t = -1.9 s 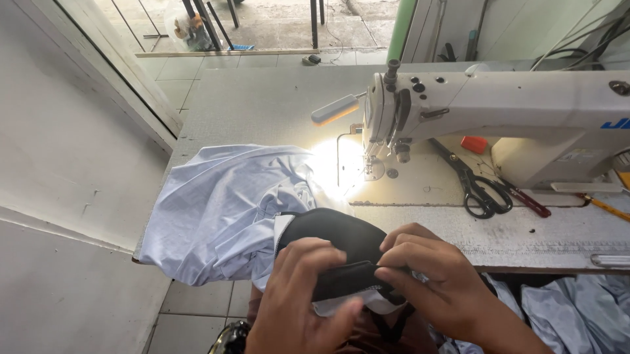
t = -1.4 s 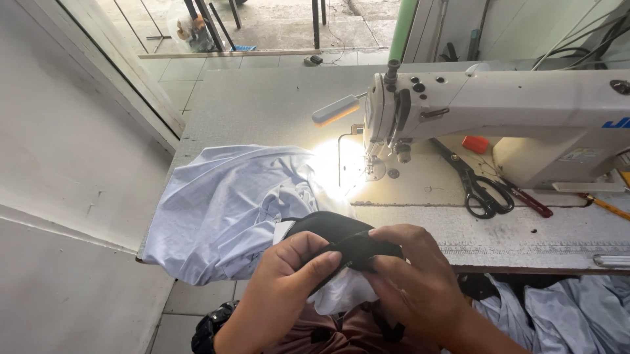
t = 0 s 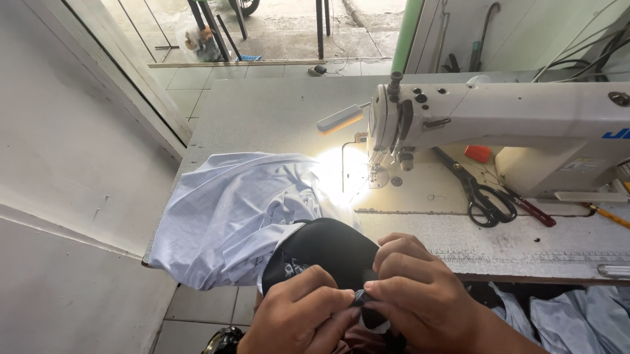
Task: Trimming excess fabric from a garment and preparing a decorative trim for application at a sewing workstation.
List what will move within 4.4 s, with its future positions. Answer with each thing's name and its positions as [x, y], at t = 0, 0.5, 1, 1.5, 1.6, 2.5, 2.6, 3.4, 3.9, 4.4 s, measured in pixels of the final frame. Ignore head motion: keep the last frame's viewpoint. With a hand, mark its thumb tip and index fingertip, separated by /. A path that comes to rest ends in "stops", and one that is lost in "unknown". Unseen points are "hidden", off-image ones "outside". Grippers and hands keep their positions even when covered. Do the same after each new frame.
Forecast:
left hand: [358, 306]/[349, 300] [356, 310]/[357, 305] [361, 308]/[352, 309] [365, 317]/[353, 310] [366, 308]/[346, 308] [351, 302]/[352, 300] [350, 302]/[353, 302] [350, 279]/[347, 270] [345, 296]/[341, 298] [340, 283]/[342, 276]
right hand: [370, 294]/[374, 297] [369, 303]/[373, 304] [371, 306]/[379, 308] [372, 310]/[365, 304] [366, 303]/[360, 299] [365, 297]/[364, 294] [363, 297]/[364, 294] [411, 346]/[402, 331] [353, 298]/[337, 282] [359, 281]/[354, 261]

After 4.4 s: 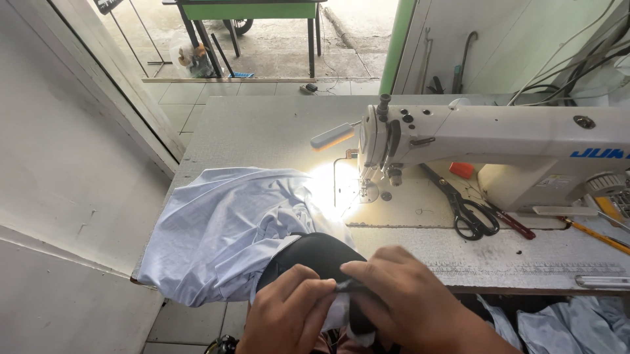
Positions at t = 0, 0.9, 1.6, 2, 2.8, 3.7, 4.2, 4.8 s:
left hand: [333, 294]/[335, 287] [288, 284]/[283, 274] [279, 287]/[281, 282] [311, 303]/[308, 277] [308, 294]/[318, 283] [320, 314]/[338, 293] [329, 318]/[344, 301] [347, 328]/[347, 313]
right hand: [351, 292]/[346, 273] [342, 311]/[345, 295] [333, 345]/[336, 336] [344, 287]/[343, 282] [324, 314]/[324, 311] [347, 325]/[355, 328] [348, 317]/[366, 332] [356, 332]/[373, 328]

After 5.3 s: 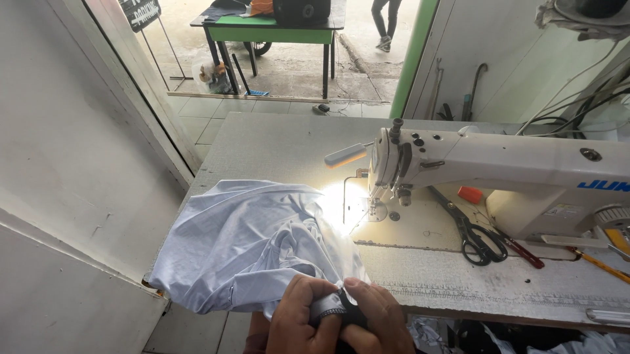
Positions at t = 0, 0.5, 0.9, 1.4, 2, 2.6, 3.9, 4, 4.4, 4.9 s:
left hand: [329, 311]/[334, 297] [329, 308]/[342, 290] [329, 319]/[347, 297] [341, 335]/[349, 322] [340, 338]/[336, 342] [344, 329]/[349, 330] [341, 300]/[341, 310] [339, 299]/[338, 310] [346, 314]/[344, 302] [350, 315]/[349, 303]
right hand: [340, 324]/[344, 335] [343, 320]/[355, 318] [342, 330]/[356, 318] [350, 340]/[353, 316] [368, 332]/[357, 314] [367, 324]/[361, 305] [369, 266]/[365, 278] [372, 268]/[367, 276] [371, 271]/[368, 277] [388, 273]/[383, 277]

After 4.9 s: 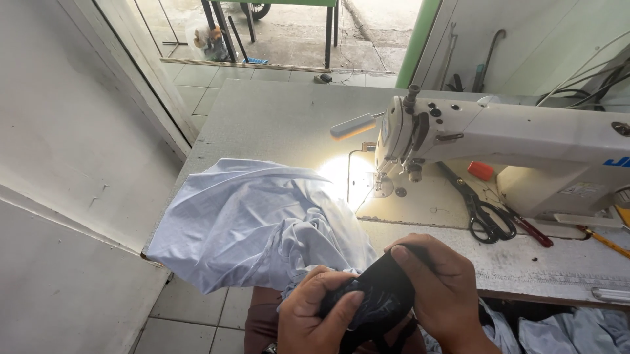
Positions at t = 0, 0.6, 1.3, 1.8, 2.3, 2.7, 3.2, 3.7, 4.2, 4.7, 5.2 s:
left hand: [359, 293]/[357, 281] [368, 308]/[358, 302] [363, 314]/[353, 327] [327, 311]/[330, 316] [346, 306]/[347, 307] [359, 324]/[348, 325] [356, 323]/[342, 323] [352, 316]/[339, 314] [368, 330]/[350, 332] [362, 320]/[348, 319] [352, 322]/[351, 325]
right hand: [398, 250]/[392, 254] [373, 295]/[362, 265] [371, 303]/[385, 310] [364, 290]/[372, 300] [358, 310]/[363, 309] [368, 322]/[375, 328] [366, 315]/[373, 319] [362, 314]/[372, 316] [370, 324]/[376, 327] [367, 307]/[374, 313] [363, 311]/[374, 316]

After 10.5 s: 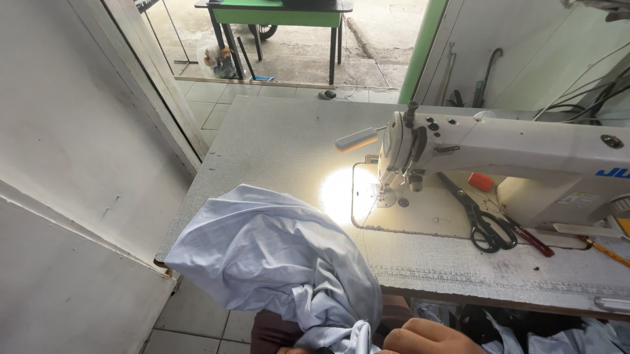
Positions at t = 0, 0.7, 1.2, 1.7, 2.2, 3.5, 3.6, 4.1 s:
light blue shirt with black collar: hidden [281, 268] [281, 262] [182, 259] [280, 156] [275, 179] [278, 181] [275, 123]

